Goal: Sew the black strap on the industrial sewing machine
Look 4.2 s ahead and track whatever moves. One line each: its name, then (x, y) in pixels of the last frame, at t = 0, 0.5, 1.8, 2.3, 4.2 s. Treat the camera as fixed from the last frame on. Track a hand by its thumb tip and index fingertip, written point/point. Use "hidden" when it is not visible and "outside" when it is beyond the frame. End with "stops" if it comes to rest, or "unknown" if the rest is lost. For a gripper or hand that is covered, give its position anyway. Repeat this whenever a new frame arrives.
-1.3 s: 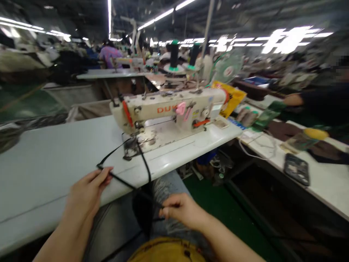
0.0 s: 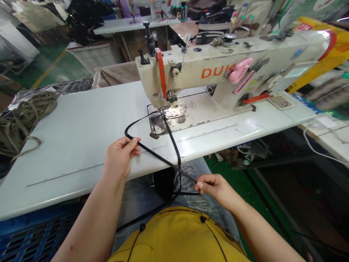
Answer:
long black strap: (165, 160) (168, 162) (172, 166) (163, 168) (141, 152)
right hand: (195, 182)/(196, 189) (199, 186)/(201, 192) (209, 192)/(209, 198) (195, 197)/(192, 197) (168, 137)/(164, 133)

